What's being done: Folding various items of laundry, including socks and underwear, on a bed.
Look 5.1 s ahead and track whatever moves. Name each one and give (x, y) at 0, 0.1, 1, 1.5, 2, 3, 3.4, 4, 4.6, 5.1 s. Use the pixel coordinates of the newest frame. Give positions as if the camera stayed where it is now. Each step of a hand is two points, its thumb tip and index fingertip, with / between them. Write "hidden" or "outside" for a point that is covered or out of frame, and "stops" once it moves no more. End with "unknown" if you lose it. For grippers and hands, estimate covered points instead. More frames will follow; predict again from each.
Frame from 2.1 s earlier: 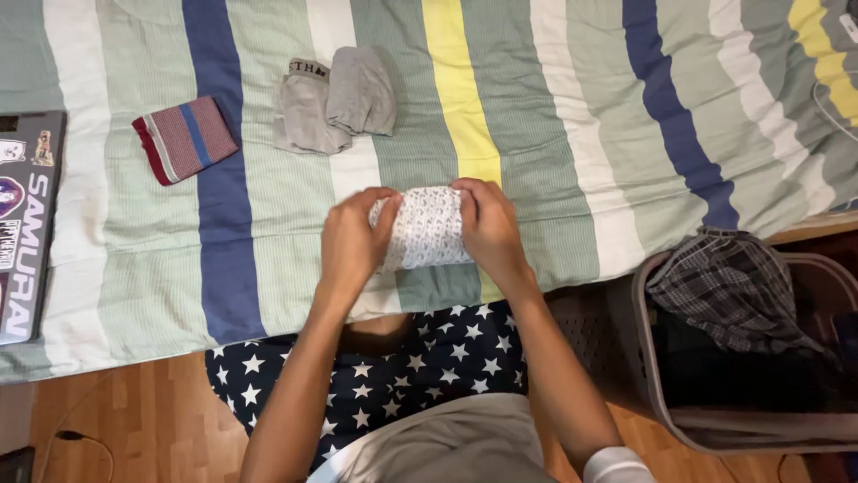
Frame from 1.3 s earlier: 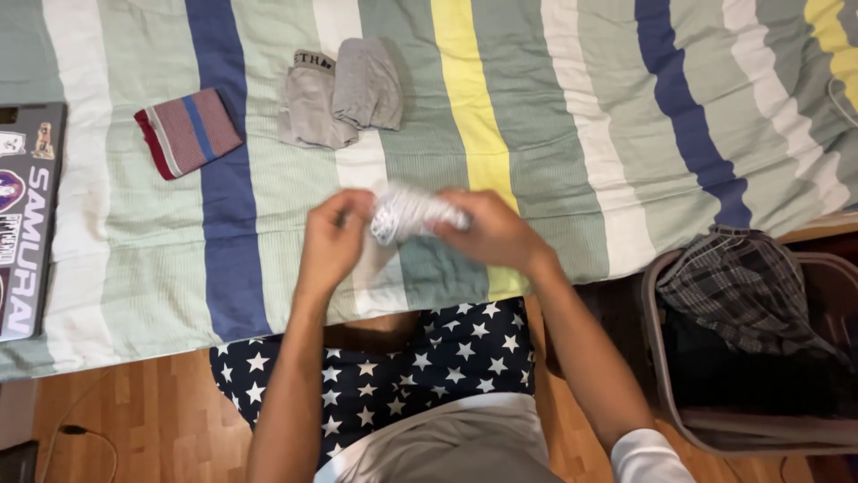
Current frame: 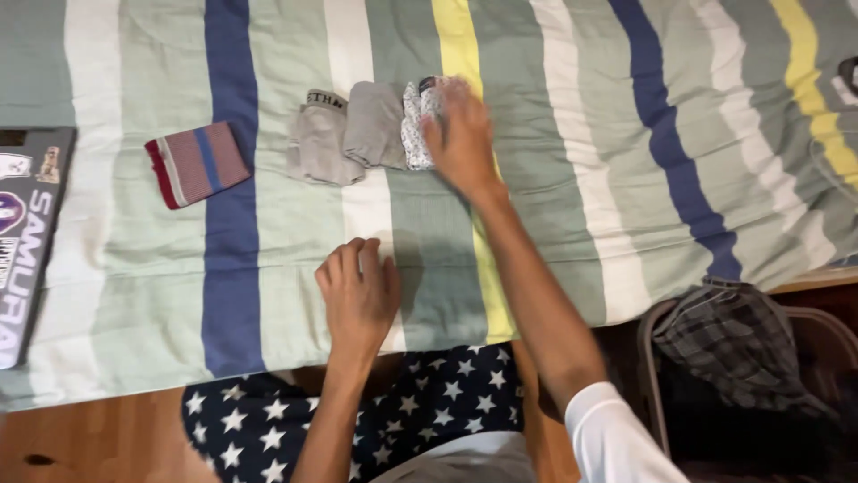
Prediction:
white patterned underwear: (426, 123) (444, 112) (448, 123) stops
dark plaid cloth: (735, 343) (735, 343) (735, 343) (735, 343) (750, 352) (487, 275) (433, 277) (403, 181) (403, 282) (399, 254)
left hand: (388, 263)/(377, 240) (395, 258)/(376, 238) (405, 355)/(373, 323) (462, 372)/(459, 377) (498, 372)/(488, 385) (384, 238)/(410, 219) (229, 263)/(212, 201) (184, 309)/(212, 273) (282, 385)/(284, 377) (266, 266)/(258, 255)
right hand: (426, 126)/(441, 96) (418, 142)/(423, 118) (660, 330)/(716, 337) (675, 325)/(708, 337) (710, 314)/(709, 330) (503, 327)/(515, 318) (600, 291)/(601, 262) (629, 216)/(632, 217) (540, 342)/(539, 328) (519, 180)/(515, 182)

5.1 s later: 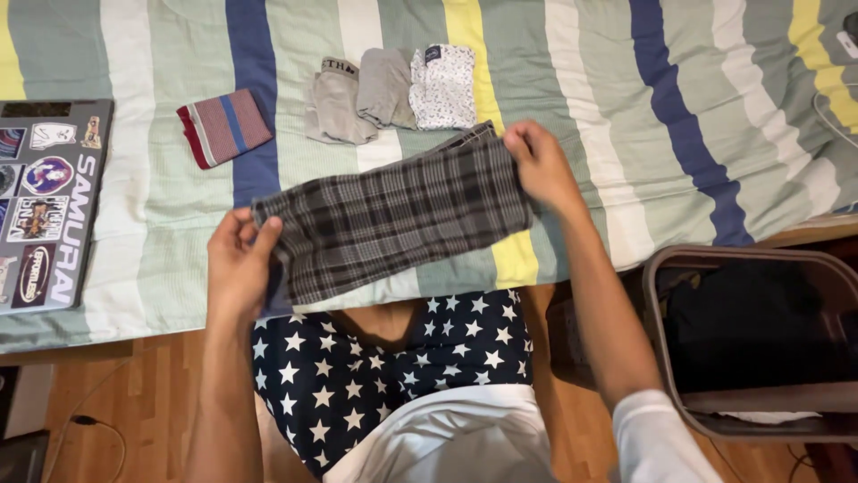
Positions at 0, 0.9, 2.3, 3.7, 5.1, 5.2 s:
dark plaid cloth: (399, 217) (396, 203) (429, 198) (425, 198) (381, 208) (374, 187)
left hand: (275, 219)/(267, 210) (297, 207)/(251, 178) (347, 300)/(343, 287) (352, 304)/(350, 290) (161, 232)/(164, 217) (149, 195)/(148, 184)
right hand: (509, 137)/(505, 141) (482, 126)/(483, 122) (500, 114)/(501, 108) (496, 113)/(496, 108) (558, 137)/(544, 124) (552, 103)/(534, 70)

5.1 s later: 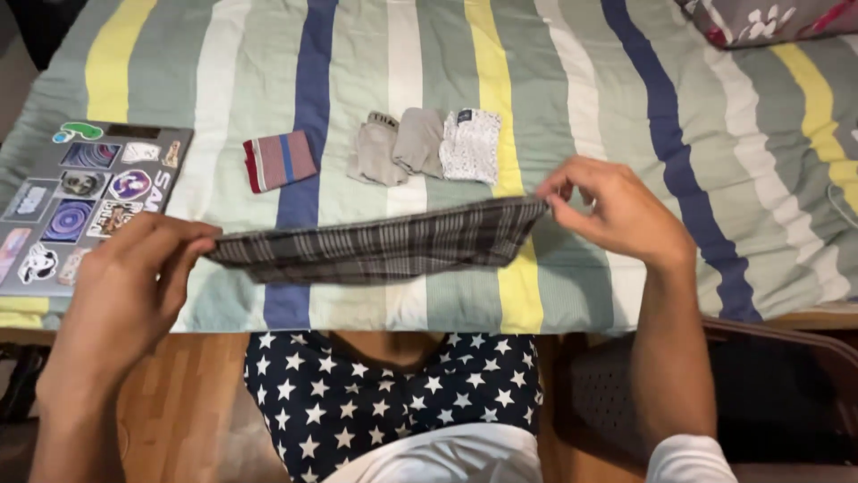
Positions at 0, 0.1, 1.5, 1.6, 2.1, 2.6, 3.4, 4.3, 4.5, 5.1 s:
dark plaid cloth: (382, 244) (380, 226) (402, 243) (412, 243) (407, 189) (421, 275) (423, 193) (455, 210) (445, 211) (433, 209)
left hand: (200, 246)/(205, 235) (198, 215)/(199, 207) (250, 253)/(245, 233) (236, 257)/(242, 236) (249, 211)/(247, 188) (391, 151)/(387, 143) (440, 220)/(432, 165) (435, 271)/(423, 264) (413, 251)/(410, 240) (385, 236)/(372, 226)
right hand: (553, 207)/(541, 194) (550, 178)/(535, 150) (562, 213)/(563, 194) (591, 212)/(584, 191) (578, 199)/(579, 209) (487, 141)/(483, 137) (457, 158)/(459, 145) (490, 154)/(484, 160) (498, 152)/(492, 154) (500, 164)/(488, 158)

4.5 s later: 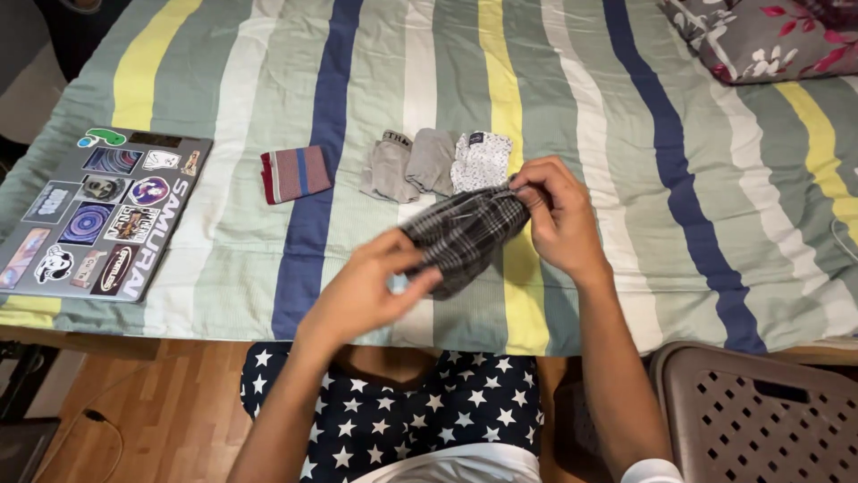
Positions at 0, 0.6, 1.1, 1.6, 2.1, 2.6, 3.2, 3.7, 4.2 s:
dark plaid cloth: (463, 237) (451, 236) (417, 172) (415, 257) (399, 252) (400, 253) (395, 249) (418, 250) (416, 239)
left hand: (430, 276)/(426, 264) (405, 261)/(392, 251) (368, 209)/(359, 166) (376, 273)/(374, 294) (380, 251)/(355, 244) (408, 300)/(398, 261) (413, 256)/(418, 237) (388, 251)/(410, 262) (410, 245)/(378, 207)
right hand: (518, 183)/(512, 184) (518, 194)/(506, 188) (497, 177)/(496, 171) (470, 249)/(464, 240) (435, 223)/(440, 210) (433, 232)/(430, 223) (437, 232)/(429, 221) (433, 262)/(427, 209) (437, 239)/(437, 216)

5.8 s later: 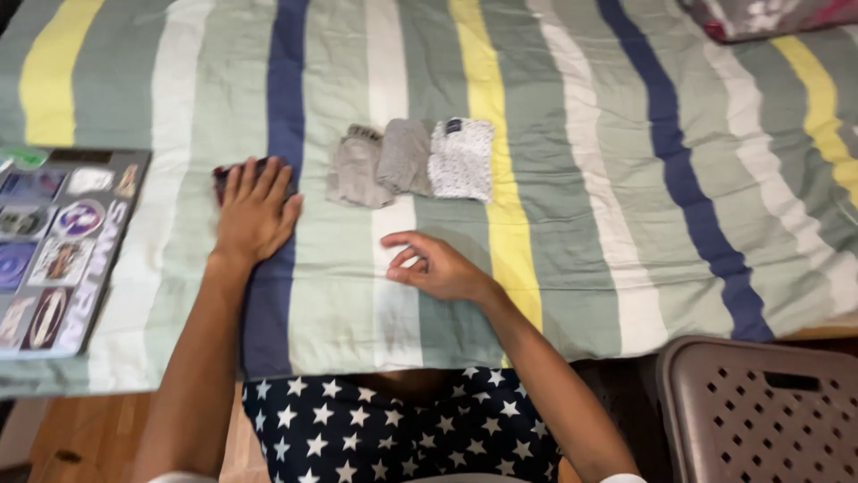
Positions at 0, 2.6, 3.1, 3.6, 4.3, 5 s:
dark plaid cloth: (244, 180) hidden hidden hidden (266, 190) (266, 190)
black ankle sock: hidden outside outside (770, 409) (455, 311) (438, 295)
brown perforated laundry basket lid: (767, 416) outside outside stops
right hand: (391, 275)/(384, 239) outside outside (786, 396)/(738, 377) (516, 292)/(468, 225) (467, 214)/(454, 174)

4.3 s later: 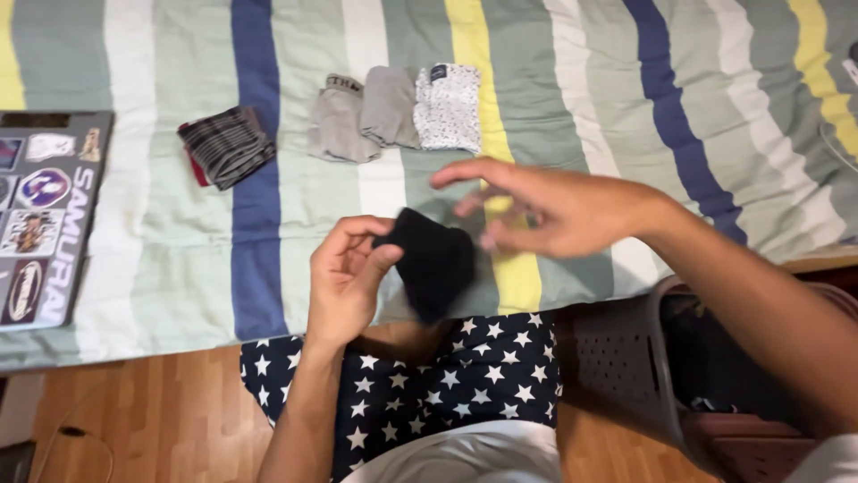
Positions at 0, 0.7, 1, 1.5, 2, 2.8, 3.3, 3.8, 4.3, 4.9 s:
black ankle sock: (432, 262) (411, 244) (368, 247) (401, 263) (385, 276) (349, 268) (381, 271) (385, 259) stops
left hand: (398, 251)/(386, 234) (413, 302)/(412, 254) (353, 290)/(375, 245) (304, 284)/(399, 289) (333, 253)/(339, 235) (317, 304)/(268, 261) (408, 288)/(374, 240) (372, 276)/(371, 273) (386, 262)/(384, 260) (384, 267)/(381, 267)
right hand: (492, 239)/(439, 170) (437, 158)/(421, 113) (435, 197)/(393, 121) (432, 167)/(417, 147) (399, 291)/(373, 234) (406, 260)/(401, 229) (541, 306)/(540, 289) outside/(799, 436) (784, 378)/(768, 353) (831, 397)/(834, 392)

